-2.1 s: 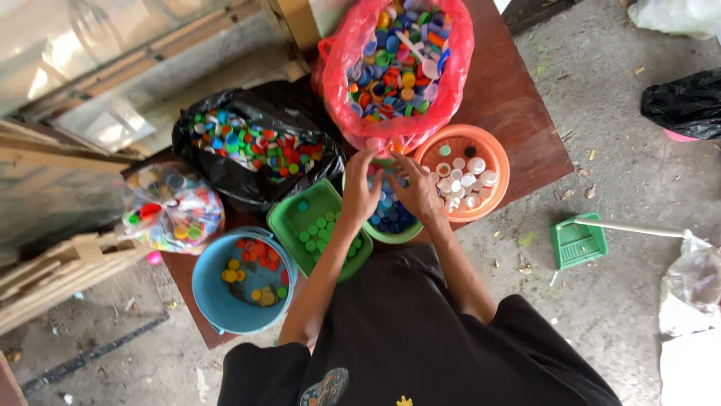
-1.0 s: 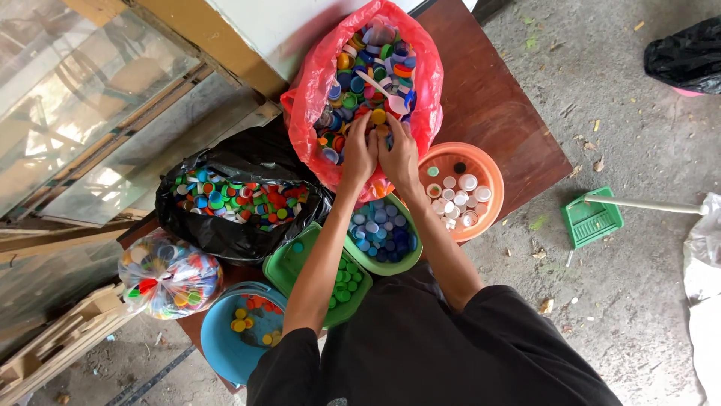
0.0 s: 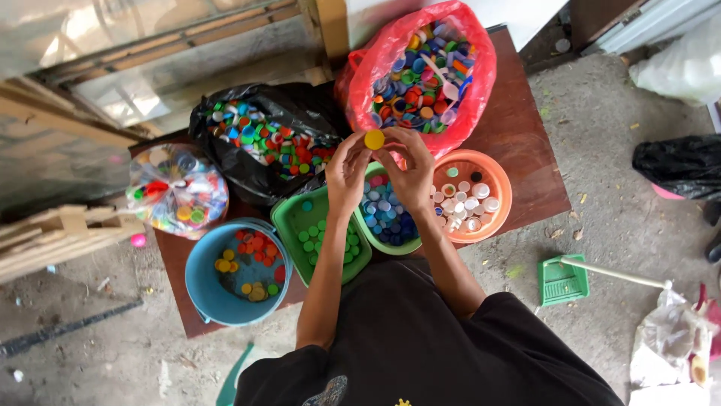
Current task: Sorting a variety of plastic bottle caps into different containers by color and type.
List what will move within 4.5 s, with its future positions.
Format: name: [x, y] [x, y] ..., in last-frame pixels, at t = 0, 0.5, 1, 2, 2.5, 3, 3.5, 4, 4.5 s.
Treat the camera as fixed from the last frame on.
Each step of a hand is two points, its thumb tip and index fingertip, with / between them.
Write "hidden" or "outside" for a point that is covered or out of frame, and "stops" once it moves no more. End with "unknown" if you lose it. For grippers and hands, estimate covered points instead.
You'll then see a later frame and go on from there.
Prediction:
bright yellow bottle cap: [374, 139] [335, 179] [312, 209] [274, 273] [281, 273] [281, 260] [287, 260] [268, 292] [223, 298]
left hand: [368, 151]/[364, 132] [325, 196]/[319, 176] [292, 222]/[291, 214] [246, 297]/[241, 287] [250, 294]/[246, 290] [255, 288]/[247, 281] [261, 290]/[253, 276] [251, 315]/[246, 314] [188, 335]/[196, 317]
right hand: [381, 152]/[389, 129] [332, 196]/[331, 172] [300, 232]/[301, 210] [243, 305]/[229, 290] [251, 301]/[236, 286] [251, 291]/[240, 276] [259, 292]/[245, 276] [241, 320]/[224, 310] [203, 319]/[188, 309]

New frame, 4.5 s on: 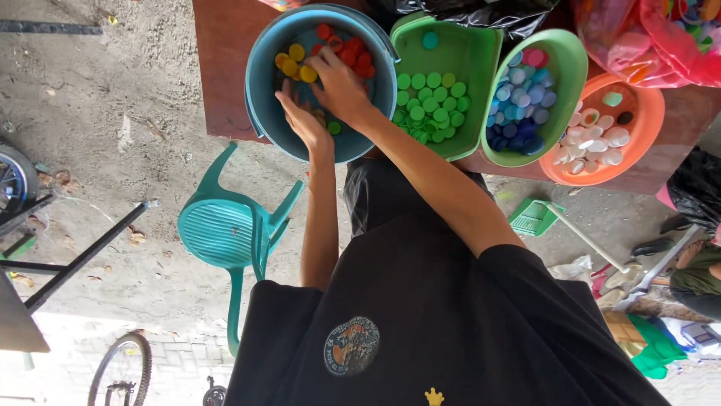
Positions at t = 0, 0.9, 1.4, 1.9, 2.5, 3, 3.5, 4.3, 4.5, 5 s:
bright yellow bottle cap: [309, 73] [295, 78] [312, 102] stops
pale yellow bottle cap: hidden hidden hidden hidden hidden outside outside outside outside [715, 86]
left hand: [279, 93]/[285, 76] [276, 91]/[278, 74] [351, 73]/[347, 51] [548, 82]/[550, 56] outside [713, 83]/outside outside outside outside [719, 100]/outside
right hand: [314, 85]/[306, 60] [294, 87]/[290, 64] [391, 81]/[397, 54] [587, 103]/[616, 88] [720, 120]/outside [713, 128]/outside outside outside outside outside

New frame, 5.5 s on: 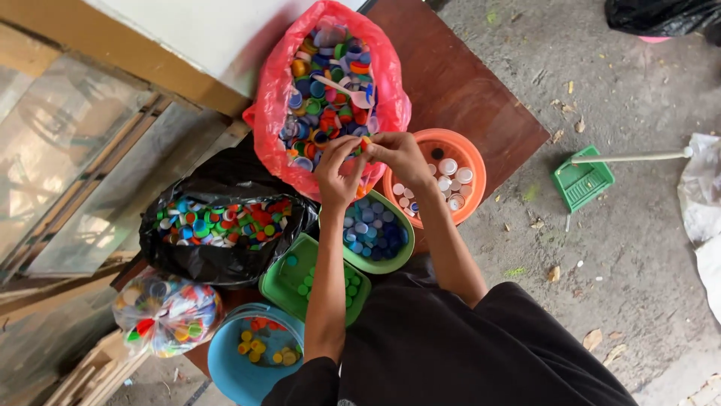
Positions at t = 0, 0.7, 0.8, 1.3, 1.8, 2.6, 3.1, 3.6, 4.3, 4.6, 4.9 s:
pale yellow bottle cap: [365, 141] [377, 132] [374, 144] [371, 136] [373, 137] [356, 154] [284, 238] [260, 341] [271, 345] [275, 347] [279, 348]
left hand: [363, 149]/[355, 137] [369, 157]/[363, 141] [373, 166]/[361, 149] [340, 136]/[335, 118] [359, 149]/[362, 133] [353, 167]/[347, 149] [285, 248]/[277, 237] [262, 350]/[254, 348] [270, 370]/[272, 369] [286, 356]/[275, 370] [287, 354]/[274, 366]
right hand: [367, 146]/[363, 145] [375, 151]/[369, 149] [374, 146]/[366, 146] [371, 141]/[366, 139] [367, 152]/[374, 128] [354, 171]/[353, 144] [281, 254]/[269, 239] [259, 355]/[241, 353] [284, 358]/[277, 361] [282, 355]/[269, 361] [279, 349]/[267, 355]

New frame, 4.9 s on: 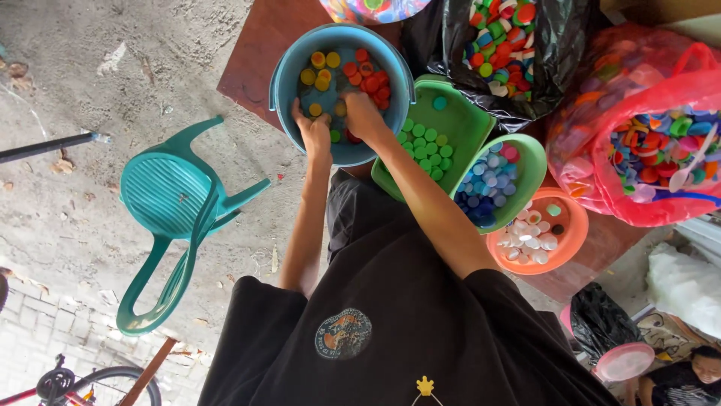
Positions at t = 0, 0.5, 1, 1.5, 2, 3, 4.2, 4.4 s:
left hand: [326, 115]/[300, 97] [297, 97]/[302, 89] [296, 97]/[301, 89] [307, 97]/[308, 90] [440, 117]/[432, 91] [609, 240]/[623, 223] [642, 159]/[674, 140] [634, 164]/[661, 156]
right hand: [347, 112]/[335, 96] [336, 103]/[334, 103] [335, 96]/[330, 84] [345, 107]/[339, 100] [466, 136]/[474, 131] [633, 273]/[641, 273] [687, 200]/[710, 198] [661, 181]/[683, 175]

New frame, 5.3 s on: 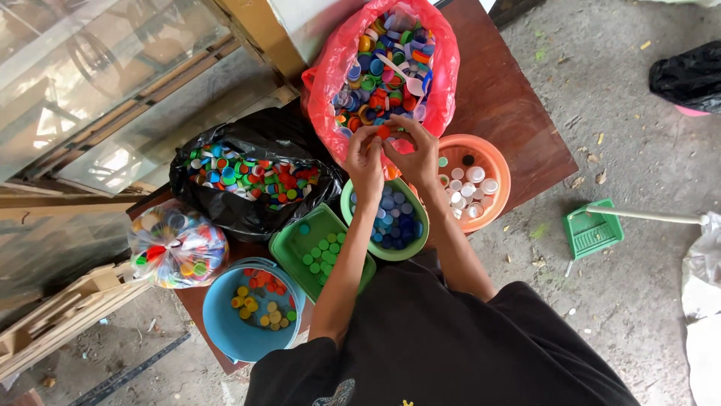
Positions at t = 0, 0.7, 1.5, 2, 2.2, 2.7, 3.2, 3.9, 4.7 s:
red-orange bottle cap: [383, 132] [431, 169] [426, 207] [412, 203] [417, 204] [431, 205] [419, 197] [339, 242] [246, 298]
left hand: [378, 139]/[376, 129] [414, 177]/[419, 171] [421, 208]/[420, 201] [414, 214]/[410, 197] [419, 219]/[416, 207] [434, 215]/[432, 196] [418, 206]/[419, 188] [337, 249]/[334, 241] [246, 304]/[240, 300]
right hand: [384, 142]/[394, 112] [428, 181]/[443, 161] [428, 204]/[432, 200] [426, 204]/[423, 199] [421, 220]/[419, 213] [443, 203]/[432, 192] [432, 199]/[421, 189] [342, 244]/[337, 237] [255, 307]/[241, 297]

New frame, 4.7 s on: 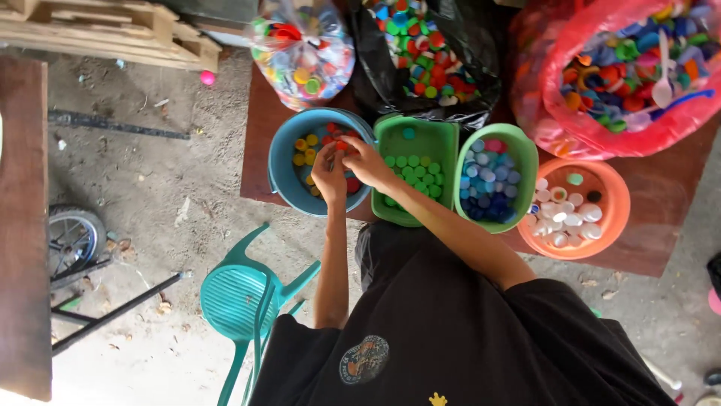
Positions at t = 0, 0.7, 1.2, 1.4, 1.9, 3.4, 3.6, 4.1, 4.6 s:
translucent orange bottle cap: hidden hidden hidden hidden hidden [603, 104] [619, 109] [679, 163] [659, 216]
left hand: [339, 151]/[335, 143] [332, 143]/[329, 130] [326, 143]/[314, 128] [341, 143]/[328, 124] [482, 153]/[485, 130] [580, 108]/[599, 92] [609, 127]/[637, 96] [664, 176]/[716, 154] [641, 226]/[681, 208]
right hand: [343, 160]/[336, 141] [329, 147]/[340, 127] [326, 154]/[336, 125] [346, 157]/[355, 124] [482, 176]/[523, 148] [608, 110]/[619, 103] [622, 117]/[628, 110] [651, 165]/[684, 154] [646, 216]/[676, 213]

